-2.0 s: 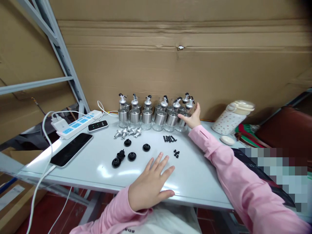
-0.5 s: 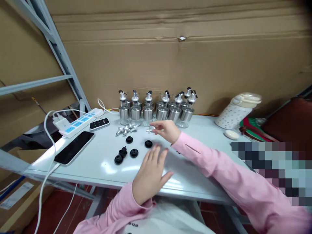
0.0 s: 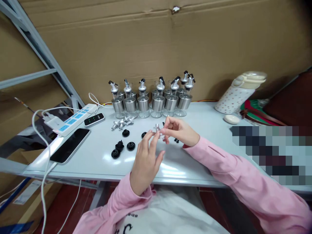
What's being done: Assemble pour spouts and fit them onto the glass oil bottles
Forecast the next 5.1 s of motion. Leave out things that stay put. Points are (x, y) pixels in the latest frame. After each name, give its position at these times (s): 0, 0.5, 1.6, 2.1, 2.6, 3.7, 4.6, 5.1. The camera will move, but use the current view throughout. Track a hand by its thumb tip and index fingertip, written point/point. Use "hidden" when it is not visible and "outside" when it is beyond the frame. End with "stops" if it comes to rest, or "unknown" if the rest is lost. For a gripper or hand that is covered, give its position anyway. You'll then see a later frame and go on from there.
silver pour spout: (157, 129) (158, 133) (163, 134) (166, 136) (167, 138) (164, 133) (162, 131) (161, 131)
black ribbed stopper: (119, 146) (119, 146) (119, 146) (119, 146) (119, 146) hidden (113, 142) (121, 145)
left hand: (162, 150)/(161, 132) (157, 148)/(162, 136) (157, 148)/(163, 139) (157, 148)/(165, 140) (159, 150)/(167, 142) (127, 147)/(126, 137) (112, 140)/(113, 141) (120, 140)/(123, 140)
right hand: (160, 134)/(168, 130) (172, 127)/(173, 128) (169, 130)/(172, 129) (171, 130)/(171, 131) (173, 129)/(164, 135) (169, 126)/(164, 129) (167, 124)/(162, 127) (165, 124)/(161, 127)

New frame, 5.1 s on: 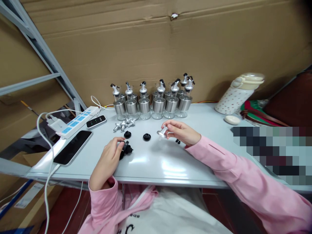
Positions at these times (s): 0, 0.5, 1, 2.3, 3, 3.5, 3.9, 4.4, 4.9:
silver pour spout: (162, 133) (162, 133) (159, 137) (163, 140) (164, 146) (160, 150) (159, 143) (159, 140) (150, 138)
black ribbed stopper: (123, 146) (126, 146) (118, 151) (151, 144) (157, 148) (154, 150) (153, 145) (157, 150) (151, 144)
black ribbed stopper: (128, 150) (132, 146) (125, 141) stops
left hand: (122, 142)/(125, 141) (124, 143)/(128, 143) (115, 144)/(117, 149) (148, 145)/(149, 146) (155, 149)/(151, 153) (153, 149)/(150, 152) (148, 148)/(150, 145) (156, 154)/(158, 139) (154, 151)/(148, 140)
right hand: (166, 125)/(162, 129) (166, 126)/(162, 130) (156, 126)/(157, 132) (172, 141)/(169, 135) (169, 151)/(171, 142) (161, 159)/(165, 148) (162, 148)/(161, 140) (160, 140)/(157, 132) (156, 150)/(152, 139)

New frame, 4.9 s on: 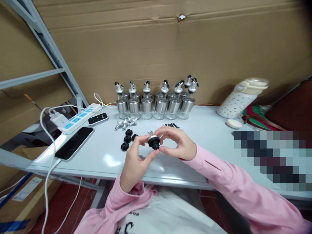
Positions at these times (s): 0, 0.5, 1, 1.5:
silver pour spout: (153, 137) (153, 140) (154, 142) (154, 144)
left hand: (155, 150)/(150, 139) (155, 151)/(152, 144) (155, 152)/(152, 146) (155, 151)/(154, 148)
right hand: (158, 149)/(154, 138) (163, 149)/(153, 140) (162, 150)/(156, 144) (163, 151)/(161, 147)

